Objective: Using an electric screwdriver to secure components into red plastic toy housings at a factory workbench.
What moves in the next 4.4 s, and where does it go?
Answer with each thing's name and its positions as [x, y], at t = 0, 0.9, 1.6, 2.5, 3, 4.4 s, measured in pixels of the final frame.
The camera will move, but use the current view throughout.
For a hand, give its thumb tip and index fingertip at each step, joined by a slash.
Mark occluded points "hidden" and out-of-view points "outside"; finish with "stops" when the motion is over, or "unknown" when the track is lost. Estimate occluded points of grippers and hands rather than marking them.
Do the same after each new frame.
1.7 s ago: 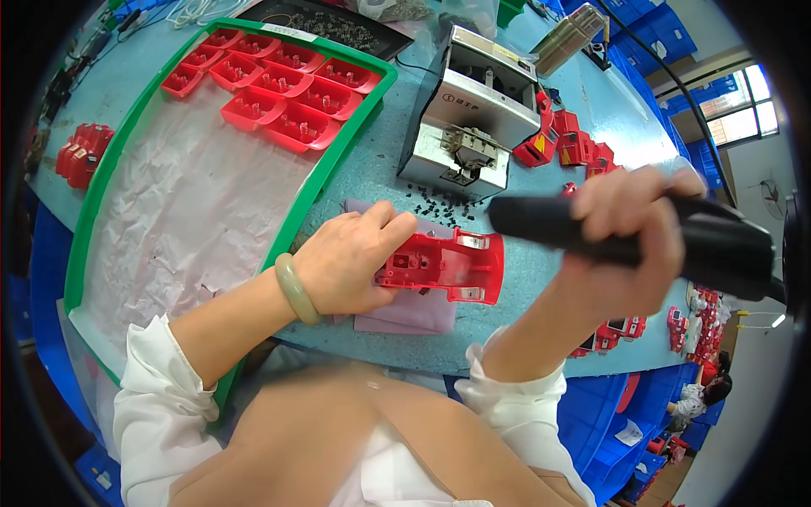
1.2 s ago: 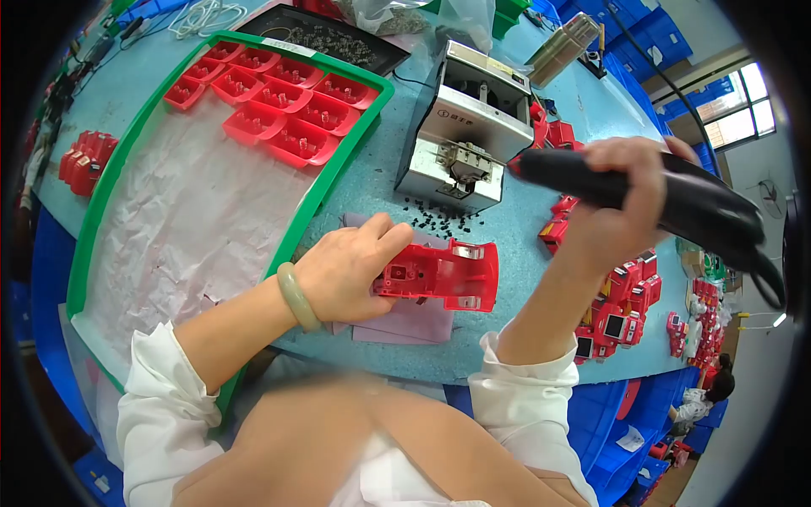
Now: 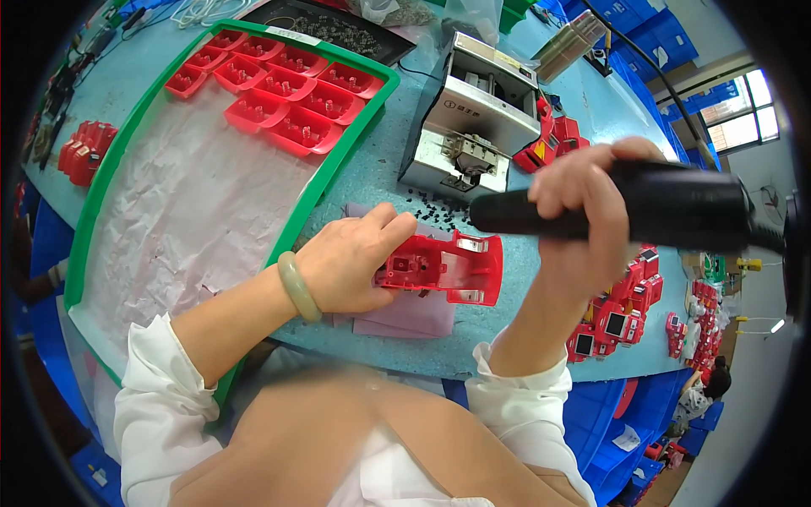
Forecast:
black electric screwdriver: [621, 208] [530, 247] [584, 146] [510, 227] [570, 282] [593, 233]
red toy truck housing: [441, 266] [413, 273] [436, 273] [398, 277] [393, 307] [102, 134]
left hand: [390, 285]/[402, 238] [390, 284]/[406, 238] [388, 285]/[401, 240] [393, 281]/[409, 233] [369, 291]/[382, 236] [104, 107]/[109, 121]
right hand: [585, 168]/[614, 129] [443, 233]/[476, 204] [535, 116]/[564, 91] [408, 230]/[438, 194] [481, 249]/[511, 219] [575, 231]/[601, 224]

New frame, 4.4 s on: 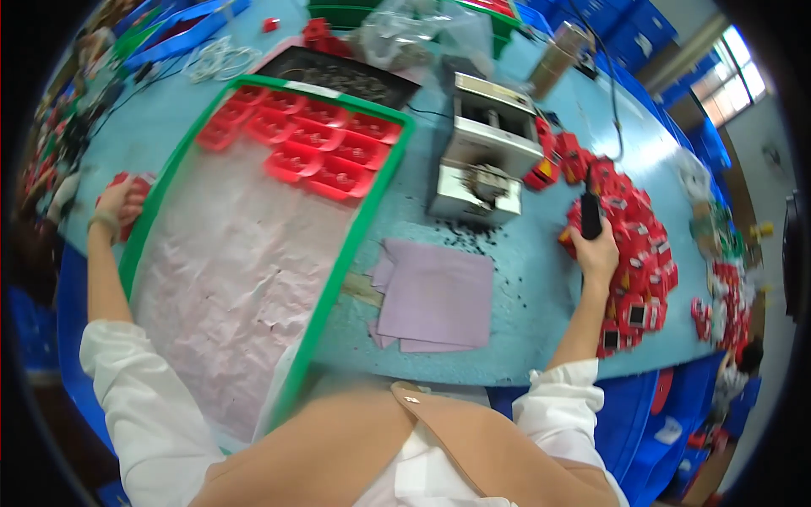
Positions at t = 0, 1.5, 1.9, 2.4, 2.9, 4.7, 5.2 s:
black electric screwdriver: [590, 226] [591, 287] [569, 288] [609, 282] [610, 277] [535, 260] [559, 159]
red toy truck housing: [578, 231] [553, 239] [512, 243] [483, 301] [482, 293] [451, 286] [470, 285]
small red plastic cover: [340, 180] [457, 299] hidden hidden hidden hidden hidden
left hand: [130, 176]/[137, 188] [442, 317]/[449, 299] [511, 309]/[500, 247] [438, 305]/[472, 267] [441, 304]/[461, 266] [435, 299]/[441, 264] [436, 304]/[445, 265]
right hand: [574, 227]/[596, 216] [571, 292]/[576, 230] [519, 307]/[557, 233] [580, 276]/[598, 225] [592, 271]/[610, 222] [480, 265]/[499, 242] [529, 141]/[536, 126]

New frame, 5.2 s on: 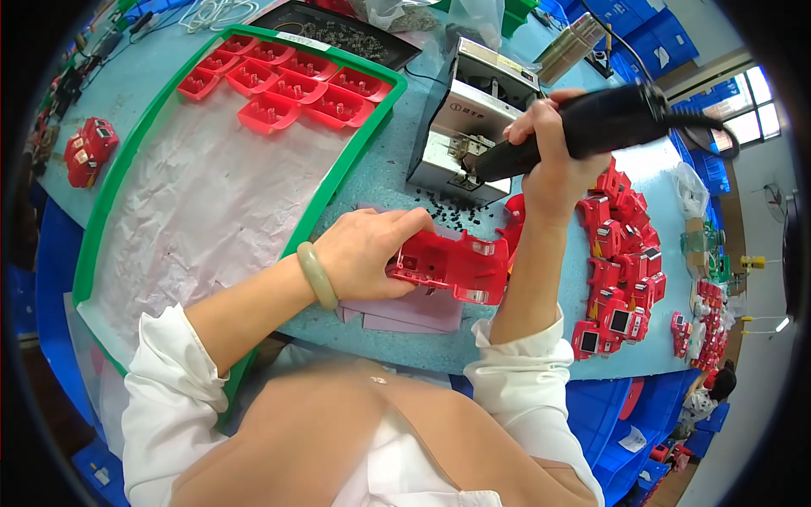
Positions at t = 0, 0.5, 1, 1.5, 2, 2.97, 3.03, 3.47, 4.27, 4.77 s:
black electric screwdriver: [577, 133] [559, 241] [530, 241] [596, 151] [596, 224] [568, 274] [658, 323] [603, 228] [554, 210] [602, 275]
red toy truck housing: [449, 265] [434, 266] [421, 261] [450, 261] [444, 266] [415, 278] [427, 288] [68, 137] hidden hidden
red toy truck housing: [513, 222] [513, 222] [513, 222] [513, 222] [513, 222] [513, 222] [513, 222] [513, 222] [517, 244] [566, 281]
left hand: [406, 281]/[423, 236] [404, 280]/[421, 232] [409, 278]/[421, 233] [406, 277]/[418, 233] [409, 276]/[415, 233] [397, 293]/[400, 242] [391, 298]/[390, 240] [51, 144]/[64, 133] [93, 100]/[94, 88] [244, 125]/[243, 122]
right hand: [544, 104]/[554, 92] [500, 223]/[525, 189] [441, 247]/[463, 215] [558, 115]/[578, 103] [532, 193]/[561, 154] [485, 259]/[500, 247] [615, 277]/[629, 255] [585, 221]/[602, 222] [531, 209]/[550, 213] [588, 256]/[593, 251]

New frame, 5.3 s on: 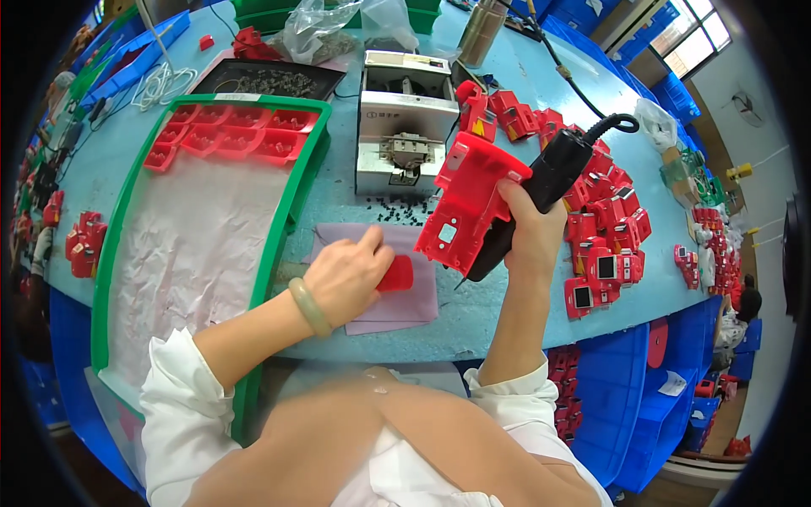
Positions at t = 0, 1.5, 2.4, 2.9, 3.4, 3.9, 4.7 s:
black electric screwdriver: [532, 203] [546, 179] [447, 218] [461, 195] [453, 111] [474, 125] [440, 98]
red toy truck housing: [469, 205] [393, 258] [371, 266] [376, 262] [383, 258] stops
left hand: [377, 289]/[384, 254] [350, 285]/[364, 239] [347, 291]/[358, 246] [347, 288]/[356, 241] [351, 287]/[361, 240] stops
right hand: [503, 178]/[514, 175] [528, 146]/[539, 122] [397, 218]/[413, 185] [423, 199]/[441, 153] [412, 106]/[427, 80] [437, 105]/[452, 84] [403, 99]/[411, 80]

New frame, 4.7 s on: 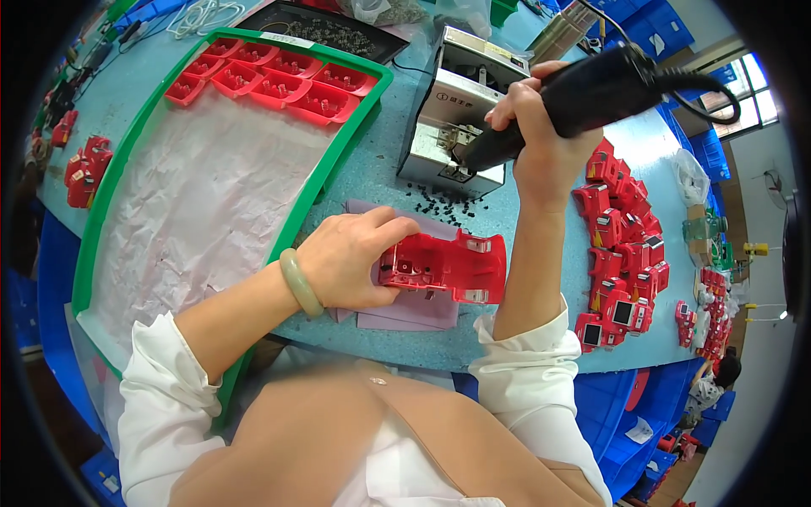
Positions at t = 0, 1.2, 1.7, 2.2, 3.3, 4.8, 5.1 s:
black electric screwdriver: [564, 108] [532, 242] [544, 250] [548, 249] [606, 145] [536, 253] [574, 144]
red toy truck housing: [444, 266] hidden [421, 267] [424, 268] [437, 266] [418, 276] [415, 274]
right hand: [522, 92]/[535, 74] [455, 227]/[485, 205] [465, 231]/[498, 208] [476, 231]/[510, 205] [574, 99]/[598, 85] [466, 247]/[492, 200] [536, 112]/[563, 89]

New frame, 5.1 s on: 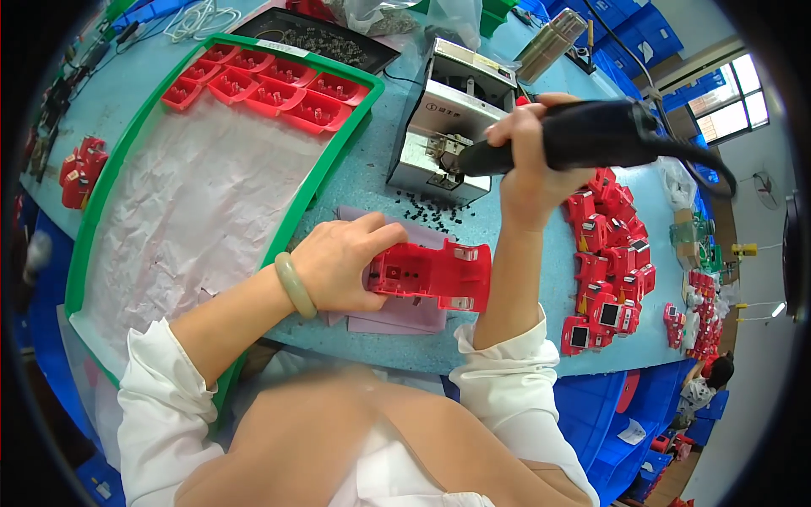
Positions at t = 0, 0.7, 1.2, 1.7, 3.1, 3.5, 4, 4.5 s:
black electric screwdriver: [560, 141] [513, 211] [444, 264] [678, 319] [638, 333] [648, 315] [647, 316] [632, 277]
red toy truck housing: [410, 268] [404, 265] [382, 236] [344, 186] [65, 150] stops
red toy truck housing: [613, 314] [613, 314] [613, 314] [613, 314] [613, 314] [613, 314] [615, 289] [583, 264]
small red plastic cover: [181, 94] [181, 94] [181, 94] [181, 94] [181, 94] [172, 86] [388, 208] [432, 274]
right hand: [523, 111]/[549, 90] [424, 214]/[453, 181] [365, 273]/[386, 227] [662, 305]/[678, 293] [621, 342]/[634, 328] [638, 311]/[649, 309] [648, 292]/[647, 293] [622, 269]/[630, 264]

